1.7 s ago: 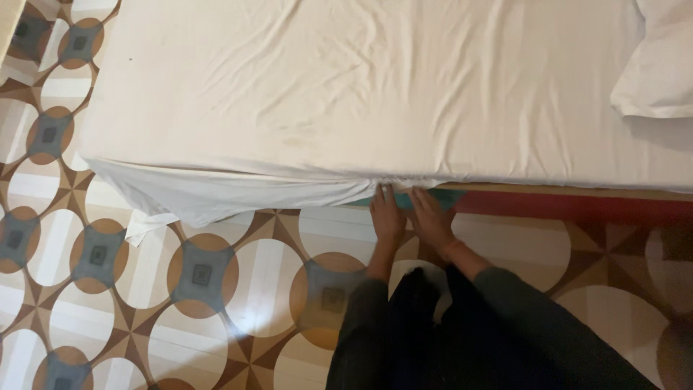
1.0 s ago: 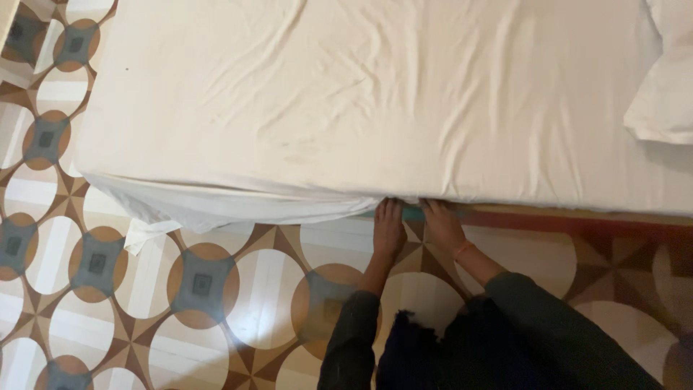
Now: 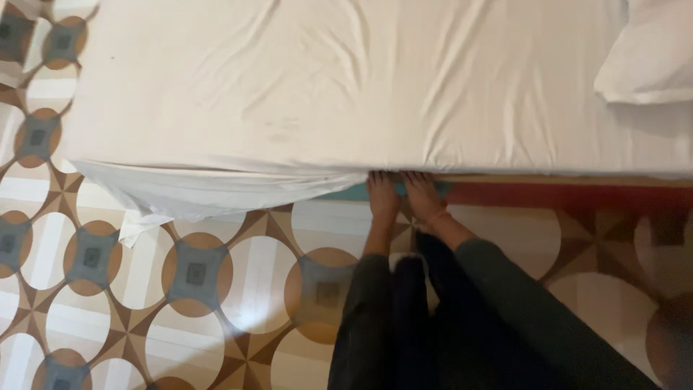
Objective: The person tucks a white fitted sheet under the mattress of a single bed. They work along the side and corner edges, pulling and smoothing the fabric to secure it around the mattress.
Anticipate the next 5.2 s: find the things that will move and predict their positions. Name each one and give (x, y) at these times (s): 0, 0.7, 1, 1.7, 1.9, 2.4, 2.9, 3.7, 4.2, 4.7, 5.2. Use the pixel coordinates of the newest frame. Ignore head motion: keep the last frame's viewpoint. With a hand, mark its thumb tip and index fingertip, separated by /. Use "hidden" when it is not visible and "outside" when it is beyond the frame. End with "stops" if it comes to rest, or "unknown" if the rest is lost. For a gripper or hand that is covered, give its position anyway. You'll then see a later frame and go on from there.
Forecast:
white bed sheet: (352, 89) (360, 87) (372, 76) (365, 94) (364, 97) (365, 99) (358, 90) (364, 98) (357, 99) (354, 99) (358, 77)
left hand: (394, 187)/(385, 167) (405, 193)/(408, 183) (407, 190)/(410, 190) (410, 213)/(403, 196) (381, 208)/(369, 189) (341, 196)/(336, 178) (338, 193)/(343, 182) (348, 198)/(338, 175) (345, 197)/(348, 182) (353, 194)/(355, 179) (347, 189)/(352, 177)
right hand: (408, 193)/(402, 169) (425, 193)/(424, 181) (422, 196)/(423, 184) (432, 208)/(428, 177) (431, 208)/(429, 174) (368, 204)/(360, 184) (366, 200)/(356, 173) (365, 209)/(357, 177) (367, 205)/(358, 184) (368, 202)/(359, 182) (361, 194)/(361, 191)

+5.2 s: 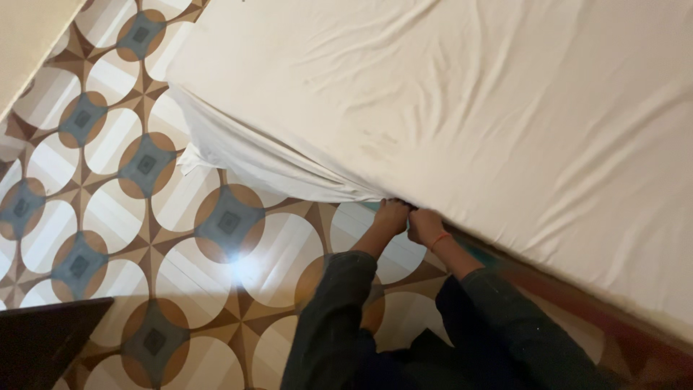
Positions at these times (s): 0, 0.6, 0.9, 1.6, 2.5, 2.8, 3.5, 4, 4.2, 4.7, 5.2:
white bed sheet: (460, 114) (453, 112) (444, 129) (414, 130) (450, 101) (453, 95) (404, 116) (408, 122) (404, 118) (426, 110) (421, 130)
left hand: (403, 217)/(412, 207) (399, 219)/(409, 211) (415, 220)/(423, 212) (360, 213)/(368, 192) (356, 204)/(363, 195) (360, 205)/(364, 201) (370, 225)/(378, 209) (350, 227)/(362, 208) (356, 220)/(370, 201) (343, 217)/(361, 203) (365, 216)/(371, 198)
right hand: (415, 228)/(416, 225) (412, 218)/(412, 223) (420, 218)/(421, 220) (384, 222)/(387, 202) (380, 217)/(385, 199) (380, 219)/(387, 209) (382, 234)/(390, 212) (377, 231)/(389, 208) (379, 231)/(384, 211) (377, 220)/(377, 205) (375, 215)/(377, 206)

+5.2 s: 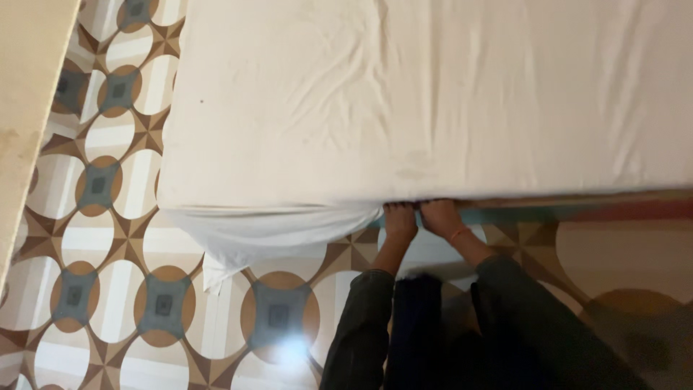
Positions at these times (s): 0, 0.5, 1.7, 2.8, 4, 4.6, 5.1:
white bed sheet: (428, 108) (420, 118) (409, 129) (402, 107) (398, 115) (371, 112) (380, 100)
left hand: (412, 217)/(407, 198) (399, 244)/(389, 223) (381, 226)/(381, 211) (388, 219)/(388, 211) (354, 226)/(341, 205) (331, 225)/(330, 202) (336, 222)/(337, 210)
right hand: (424, 210)/(421, 201) (414, 242)/(404, 227) (404, 229)/(396, 214) (399, 223)/(384, 204) (394, 231)/(386, 204) (356, 219)/(342, 199) (361, 230)/(350, 203)

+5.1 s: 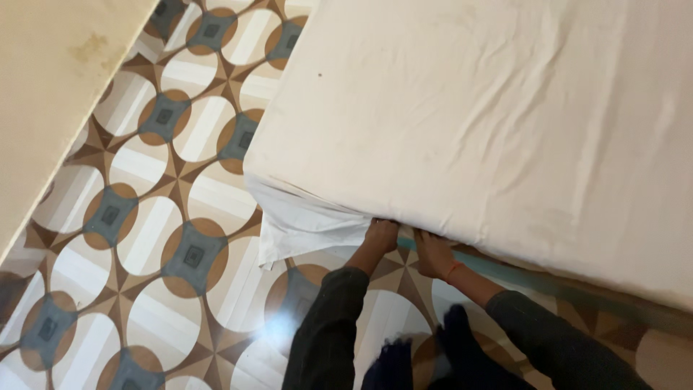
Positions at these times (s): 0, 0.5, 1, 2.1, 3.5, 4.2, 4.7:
white bed sheet: (493, 132) (485, 144) (489, 153) (497, 122) (487, 153) (475, 145) (468, 160)
left hand: (393, 237)/(396, 225) (397, 246)/(402, 225) (395, 246)/(388, 221) (408, 257)/(414, 237) (387, 244)/(389, 219) (397, 244)/(399, 243) (399, 275)/(393, 250)
right hand: (422, 256)/(418, 225) (413, 242)/(415, 242) (420, 286)/(415, 259) (418, 250)/(422, 246) (402, 249)/(396, 226) (403, 258)/(401, 238) (397, 251)/(393, 221)

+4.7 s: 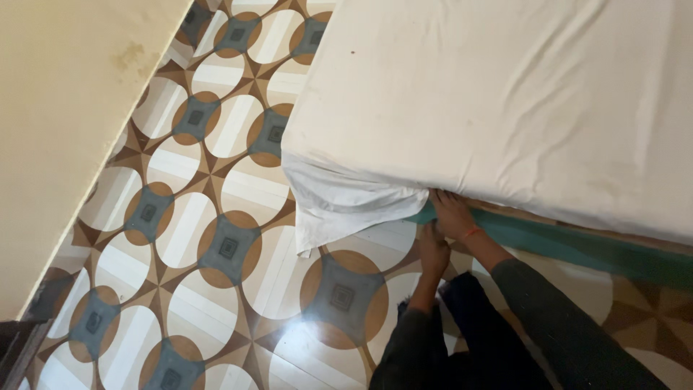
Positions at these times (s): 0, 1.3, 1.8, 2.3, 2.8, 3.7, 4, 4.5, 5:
white bed sheet: (509, 114) (511, 82) (519, 86) (499, 101) (499, 98) (499, 79) (502, 95) (437, 134) (440, 130)
left hand: (441, 241)/(434, 216) (407, 200)/(409, 193) (410, 203)/(406, 178) (405, 230)/(390, 204) (365, 195)/(367, 179) (373, 207)/(374, 187) (371, 213)/(377, 196) (373, 228)/(368, 205) (343, 221)/(330, 201)
right hand: (437, 216)/(432, 186) (425, 205)/(424, 206) (432, 199)/(415, 182) (433, 201)/(415, 184) (428, 206)/(413, 186) (396, 208)/(391, 191) (388, 200)/(386, 197) (391, 207)/(391, 199) (396, 210)/(397, 202)

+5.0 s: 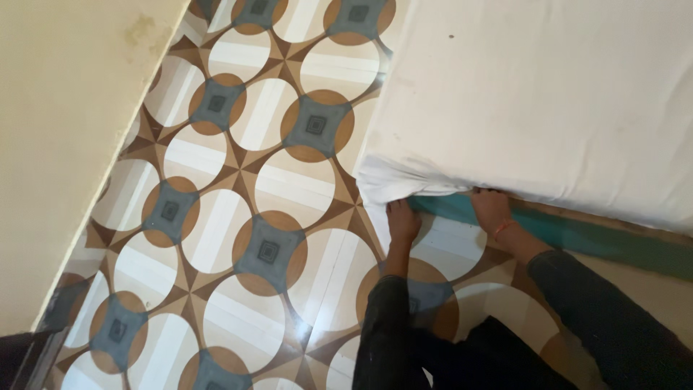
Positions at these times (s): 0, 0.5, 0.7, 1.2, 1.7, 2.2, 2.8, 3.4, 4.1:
white bed sheet: (544, 106) (567, 109) (574, 113) (564, 116) (555, 128) (560, 107) (567, 98) (588, 98) (628, 46)
left hand: (416, 212)/(400, 191) (398, 202)/(399, 190) (399, 199)/(401, 193) (400, 201)/(399, 202) (406, 204)/(408, 189) (428, 200)/(428, 176) (426, 205)/(428, 196) (435, 202)/(429, 176) (450, 183)/(454, 168)
right hand: (480, 198)/(480, 189) (486, 219)/(483, 197) (489, 220)/(489, 196) (455, 224)/(454, 203) (455, 211)/(451, 193) (441, 208)/(437, 185) (443, 215)/(437, 189) (456, 213)/(446, 187) (474, 191)/(471, 169)

